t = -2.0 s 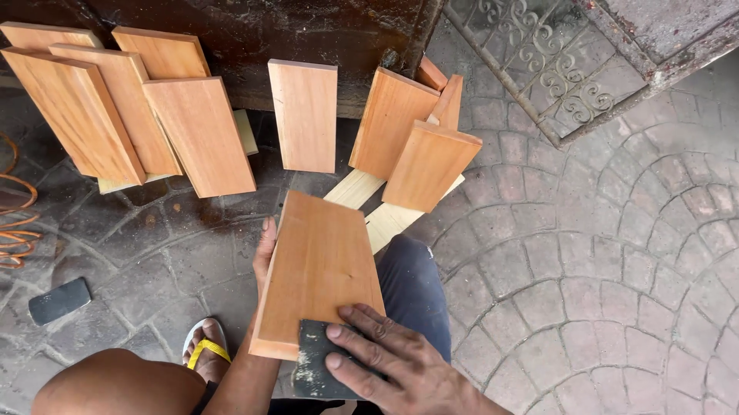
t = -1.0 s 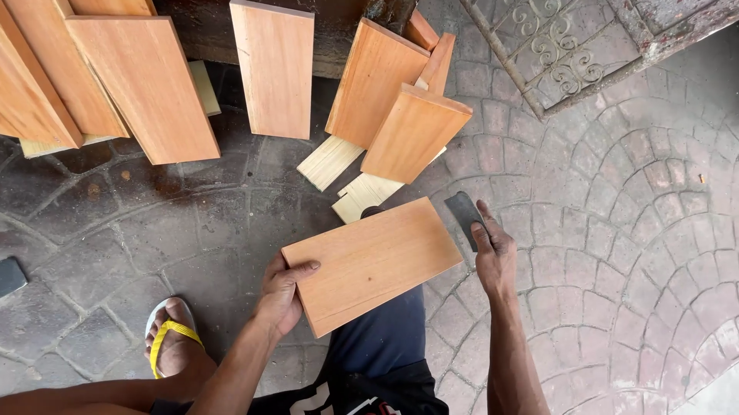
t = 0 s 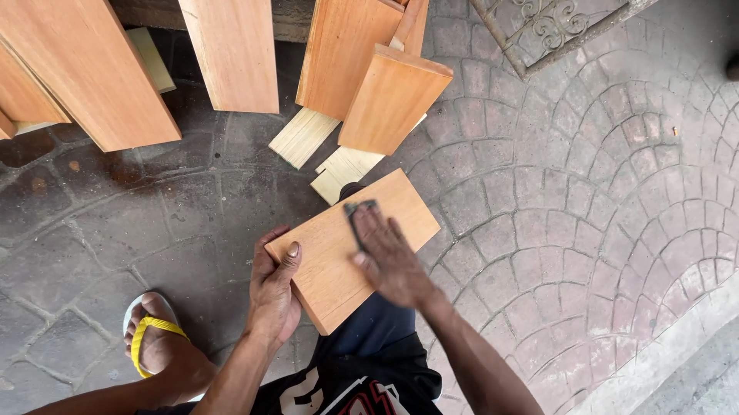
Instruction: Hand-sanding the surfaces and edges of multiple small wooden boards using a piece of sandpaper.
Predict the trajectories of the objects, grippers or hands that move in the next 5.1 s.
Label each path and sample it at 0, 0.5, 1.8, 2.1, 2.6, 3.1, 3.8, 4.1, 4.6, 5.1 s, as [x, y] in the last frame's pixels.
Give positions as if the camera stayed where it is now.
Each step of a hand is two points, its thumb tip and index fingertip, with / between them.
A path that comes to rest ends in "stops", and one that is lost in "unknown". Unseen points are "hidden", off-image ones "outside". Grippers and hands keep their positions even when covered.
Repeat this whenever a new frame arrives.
dark sandpaper piece: [360, 219] [365, 193] [393, 214] [352, 254] [376, 209] [320, 265] [303, 239] [304, 244] [368, 198] [369, 188]
left hand: [294, 247]/[287, 234] [297, 249]/[287, 237] [287, 244]/[280, 235] [291, 254]/[284, 241] [294, 253]/[281, 231] [291, 259]/[283, 242] [286, 257]/[280, 237] [286, 261]/[280, 243] stops
right hand: [351, 257]/[354, 209] [347, 220]/[362, 179] [382, 250]/[391, 206] [354, 226]/[370, 185] [373, 221]/[377, 202] [315, 315]/[318, 243] [316, 246]/[311, 195] [304, 273]/[291, 218] [350, 213]/[364, 176] [354, 203]/[370, 167]

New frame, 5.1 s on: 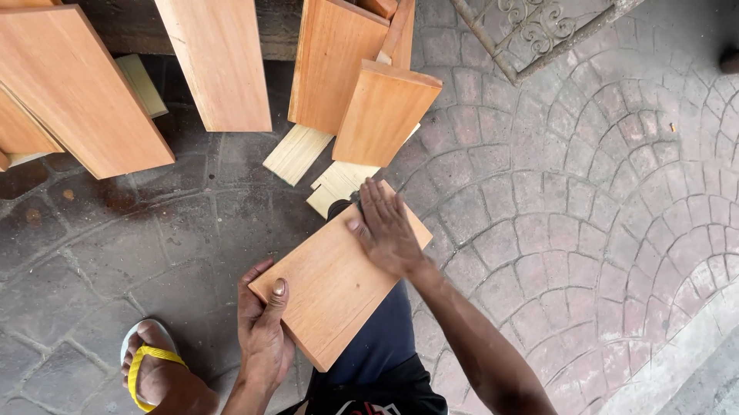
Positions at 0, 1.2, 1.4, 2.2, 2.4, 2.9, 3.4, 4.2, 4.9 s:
light wooden board: [341, 274] [339, 272] [337, 261] [289, 278] [280, 282] [332, 245] [326, 237] [330, 251] [328, 253]
dark sandpaper piece: [363, 205] [434, 218] [439, 211] [259, 161] [357, 102] [384, 177] [303, 282] [397, 210] [349, 225]
left hand: [279, 283]/[271, 267] [273, 291]/[259, 275] [273, 308]/[254, 272] [264, 284]/[247, 241] [255, 293]/[228, 250] [221, 259]/[204, 196] [267, 260]/[276, 245] [295, 276]/[288, 253] [288, 279]/[283, 254]
right hand: [348, 221]/[363, 184] [438, 206]/[426, 199] [429, 218]/[432, 198] [273, 208]/[267, 127] [368, 133]/[375, 71] [383, 221]/[361, 196] [301, 325]/[301, 256] [384, 217]/[407, 195] [334, 247]/[356, 208]

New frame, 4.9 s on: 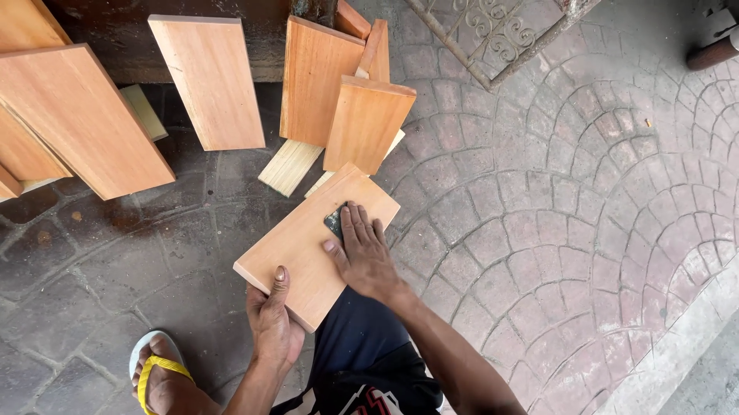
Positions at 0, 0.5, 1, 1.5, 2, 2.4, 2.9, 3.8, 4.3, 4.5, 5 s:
light wooden board: [318, 246] [320, 244] [317, 242] [321, 242] [317, 247] [321, 245] [323, 245] [324, 237] [322, 240] [329, 238] [350, 245]
dark sandpaper piece: [338, 222] [342, 204] [332, 194] [328, 187] [329, 187] [338, 174] [336, 175] [289, 255] [365, 197] [301, 251] [446, 160]
left hand: [281, 269]/[277, 250] [286, 268]/[277, 253] [287, 264]/[280, 249] [292, 265]/[283, 251] [288, 269]/[277, 254] [292, 266]/[281, 252] [302, 289]/[284, 262] [297, 296]/[286, 267] [299, 294]/[285, 271] [300, 292]/[287, 260] [297, 306]/[283, 278]
right hand: [325, 243]/[345, 207] [331, 219]/[348, 188] [322, 208]/[338, 179] [318, 197]/[334, 170] [322, 195]/[336, 171] [327, 182]/[345, 158] [331, 181]/[343, 158] [296, 281]/[288, 239] [359, 212]/[371, 181] [304, 280]/[298, 235] [444, 184]/[433, 153]

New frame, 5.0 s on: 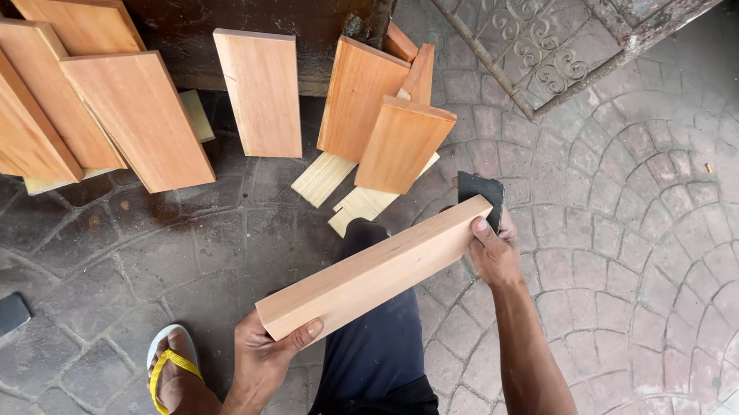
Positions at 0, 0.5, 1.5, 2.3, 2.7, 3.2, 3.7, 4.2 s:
light wooden board: [375, 271] [385, 270] [372, 255] [331, 255] [329, 264] [323, 259] [339, 269] [365, 276]
dark sandpaper piece: [482, 196] [375, 268] hidden [319, 137] [336, 101] [382, 184] [392, 155] [366, 202]
left hand: [316, 326]/[305, 295] [338, 310]/[328, 285] [242, 228]/[232, 203] [282, 287]/[307, 221] [281, 305]/[294, 227] [314, 271]/[301, 230] [303, 287]/[316, 246] [334, 289]/[330, 240]
right hand: [478, 220]/[469, 187] [401, 285]/[372, 244] [461, 281]/[455, 238] [318, 185]/[330, 114] [348, 103]/[354, 82] [377, 229]/[363, 181] [401, 184]/[384, 163] [382, 230]/[373, 193]

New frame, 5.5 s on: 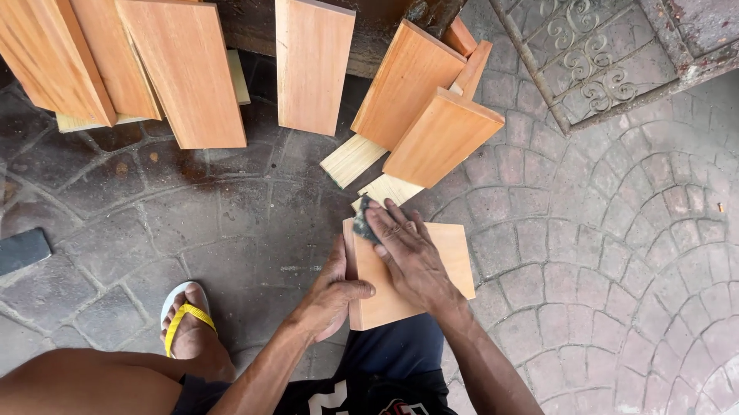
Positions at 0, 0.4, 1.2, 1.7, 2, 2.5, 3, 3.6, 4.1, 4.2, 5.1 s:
light wooden board: [408, 272] [397, 275] [384, 272] [398, 255] [413, 257] [397, 244] [306, 109] [316, 88] [310, 82] stops
dark sandpaper piece: [366, 220] [383, 218] [446, 219] [520, 193] [370, 262] [506, 208] [458, 233] [387, 271] [439, 274] [438, 279] [381, 274]
orange wooden board: [442, 138] [442, 138] [442, 138] [442, 138] [442, 138] [442, 138] [442, 138] [442, 138] [444, 154] [446, 164] [399, 270]
left hand: [373, 288]/[365, 222] [357, 295]/[356, 242] [348, 291]/[346, 244] [358, 289]/[346, 257] [366, 293]/[361, 264] [355, 257]/[345, 229] [303, 110]/[292, 57] [336, 62]/[349, 38] [432, 138]/[439, 118] [421, 151]/[431, 151] [347, 263]/[347, 222]
right hand: [379, 247]/[369, 212] [384, 241]/[389, 204] [443, 220]/[452, 207] [531, 225]/[525, 196] [392, 294]/[372, 264] [521, 245]/[515, 203] [458, 250]/[474, 230] [399, 281]/[413, 277] [441, 291]/[462, 260] [444, 296]/[464, 271] [366, 327]/[370, 277]

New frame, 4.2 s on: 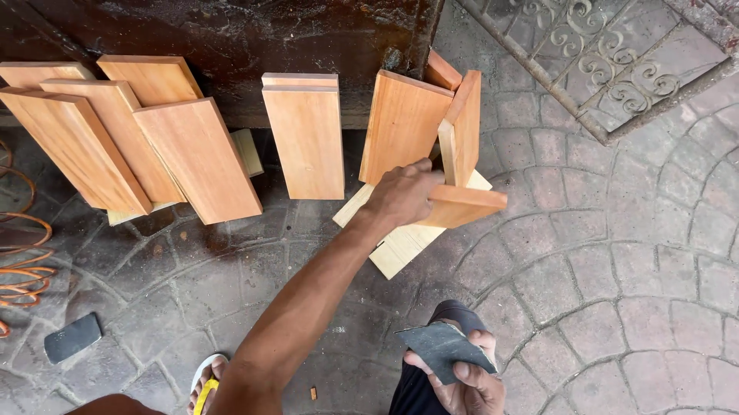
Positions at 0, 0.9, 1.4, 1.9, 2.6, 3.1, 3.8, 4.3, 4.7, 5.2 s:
dark sandpaper piece: [445, 350] [364, 356] [394, 318] [313, 345] [369, 332] [388, 323] [285, 343] [276, 337] [261, 367] [247, 390]
orange wooden board: [456, 205] [405, 339] [373, 377] [365, 354] [369, 339] [378, 345] [365, 352] [365, 352] [373, 353] [359, 356]
left hand: [417, 199]/[428, 197] [322, 347]/[329, 294] [277, 400]/[297, 349] [280, 378]/[290, 324] [286, 349]/[292, 316] [297, 351]/[300, 311] [254, 345]/[288, 315] [242, 335]/[285, 317] [247, 340]/[288, 320] [236, 347]/[266, 336]
right hand: [456, 372]/[475, 339] outside/[347, 362] [367, 341]/[401, 292] [300, 390]/[316, 328] [345, 368]/[367, 315] [360, 356]/[383, 307] [261, 407]/[278, 338] [256, 378]/[268, 319] [247, 383]/[251, 327] outside/[241, 379]

